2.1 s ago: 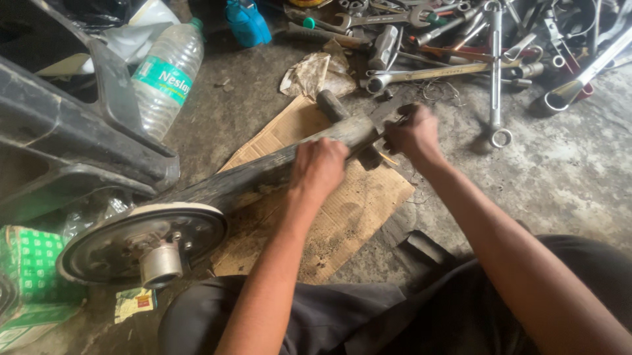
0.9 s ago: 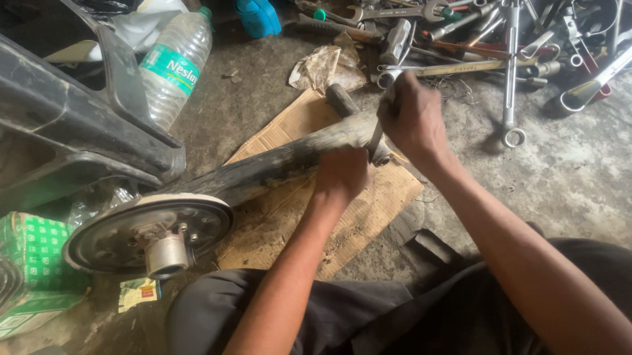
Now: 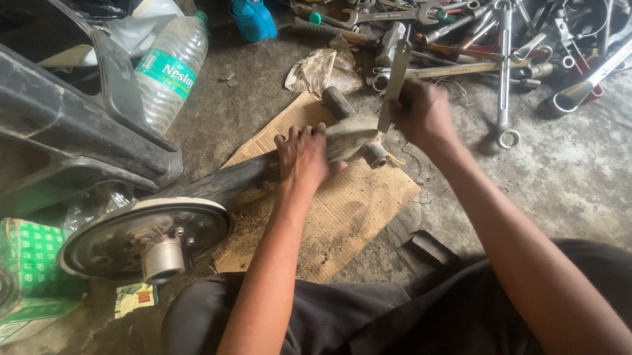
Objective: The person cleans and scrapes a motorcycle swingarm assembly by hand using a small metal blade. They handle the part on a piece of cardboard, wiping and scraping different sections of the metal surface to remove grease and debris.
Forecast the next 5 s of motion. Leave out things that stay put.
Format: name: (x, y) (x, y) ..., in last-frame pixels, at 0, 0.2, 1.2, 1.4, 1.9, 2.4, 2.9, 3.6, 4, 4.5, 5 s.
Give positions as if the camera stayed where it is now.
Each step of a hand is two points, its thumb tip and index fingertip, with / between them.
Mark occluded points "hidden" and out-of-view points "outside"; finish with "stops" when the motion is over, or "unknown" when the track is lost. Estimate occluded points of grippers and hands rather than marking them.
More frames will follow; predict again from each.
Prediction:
flat metal scraping blade: (394, 85) (408, 85) (392, 99) (411, 94) (371, 110) (414, 90) (381, 107) (399, 82) (380, 123) (378, 115) (381, 128)
left hand: (336, 162)/(320, 124) (324, 168)/(318, 122) (317, 159)/(320, 120) (319, 165)/(319, 124) (318, 159)/(321, 119) (319, 163)/(319, 123) (316, 161)/(318, 121) (325, 166)/(319, 127) (300, 186)/(275, 162) (293, 188)/(264, 155) (284, 174)/(266, 154)
right hand: (399, 97)/(397, 96) (397, 105)/(397, 99) (383, 119)/(387, 109) (392, 108)/(396, 96) (368, 128)/(372, 116) (393, 112)/(398, 103) (366, 127)/(379, 121) (388, 104)/(390, 99) (375, 129)/(378, 109) (379, 131)/(376, 104) (381, 137)/(375, 122)

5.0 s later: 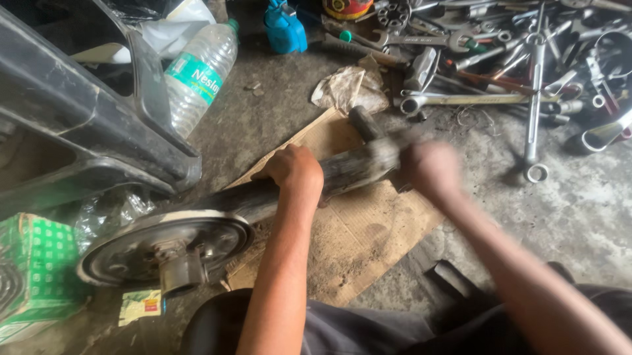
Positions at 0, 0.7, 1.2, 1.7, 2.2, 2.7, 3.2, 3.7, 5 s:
flat metal scraping blade: (410, 146) (403, 131) (384, 164) (346, 163) (382, 148) (385, 136) (354, 170) (439, 120) (431, 171)
left hand: (311, 183)/(294, 162) (315, 190)/(298, 168) (323, 207)/(302, 172) (324, 200)/(304, 168) (326, 201)/(303, 172) (323, 201)/(303, 172) (316, 186)/(309, 167) (326, 201)/(308, 168) (322, 198)/(306, 171)
right hand: (409, 155)/(404, 139) (400, 149)/(409, 128) (393, 171)/(383, 146) (370, 195)/(357, 170) (392, 162)/(386, 130) (400, 154)/(388, 128) (362, 196)/(361, 145) (428, 139)/(427, 135) (409, 172)/(412, 170)

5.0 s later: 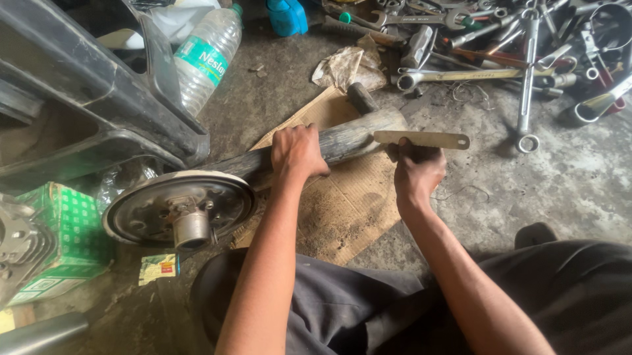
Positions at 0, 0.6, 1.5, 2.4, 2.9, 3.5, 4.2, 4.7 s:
flat metal scraping blade: (422, 140) (414, 146) (397, 159) (397, 161) (418, 149) (417, 152) (366, 155) (381, 140)
right hand: (401, 142)/(404, 140) (404, 150)/(401, 145) (387, 155)/(394, 149) (388, 156)/(389, 151) (401, 146)/(398, 145) (401, 152)/(405, 149) (361, 165)/(359, 167) (372, 153)/(382, 140)

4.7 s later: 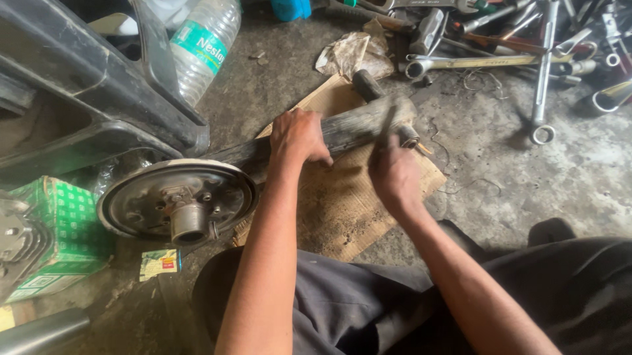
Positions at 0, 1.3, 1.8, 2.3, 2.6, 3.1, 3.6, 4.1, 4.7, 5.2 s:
flat metal scraping blade: (386, 131) (377, 134) (374, 134) (391, 123) (385, 120) (383, 125) (358, 139) (415, 139) (421, 146) (404, 149)
right hand: (377, 145)/(387, 132) (369, 147)/(374, 155) (367, 150)/(369, 156) (377, 139)/(376, 153) (372, 135)/(375, 147) (378, 137)/(379, 145) (365, 152)/(366, 160) (395, 142)/(391, 137) (400, 144)/(401, 137) (395, 148)/(396, 137)

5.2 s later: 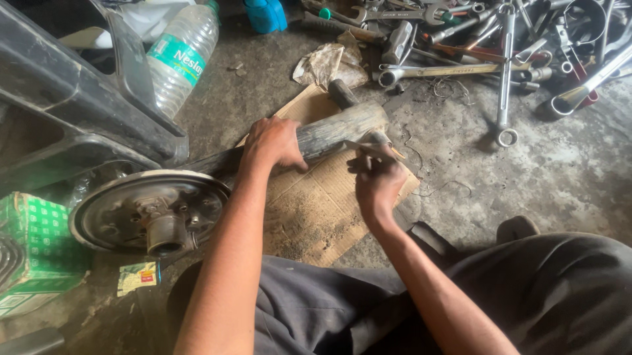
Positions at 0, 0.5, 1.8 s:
flat metal scraping blade: (373, 151) (391, 190) (424, 186)
right hand: (368, 150)/(369, 140) (399, 184)/(422, 189) (352, 137)/(343, 141)

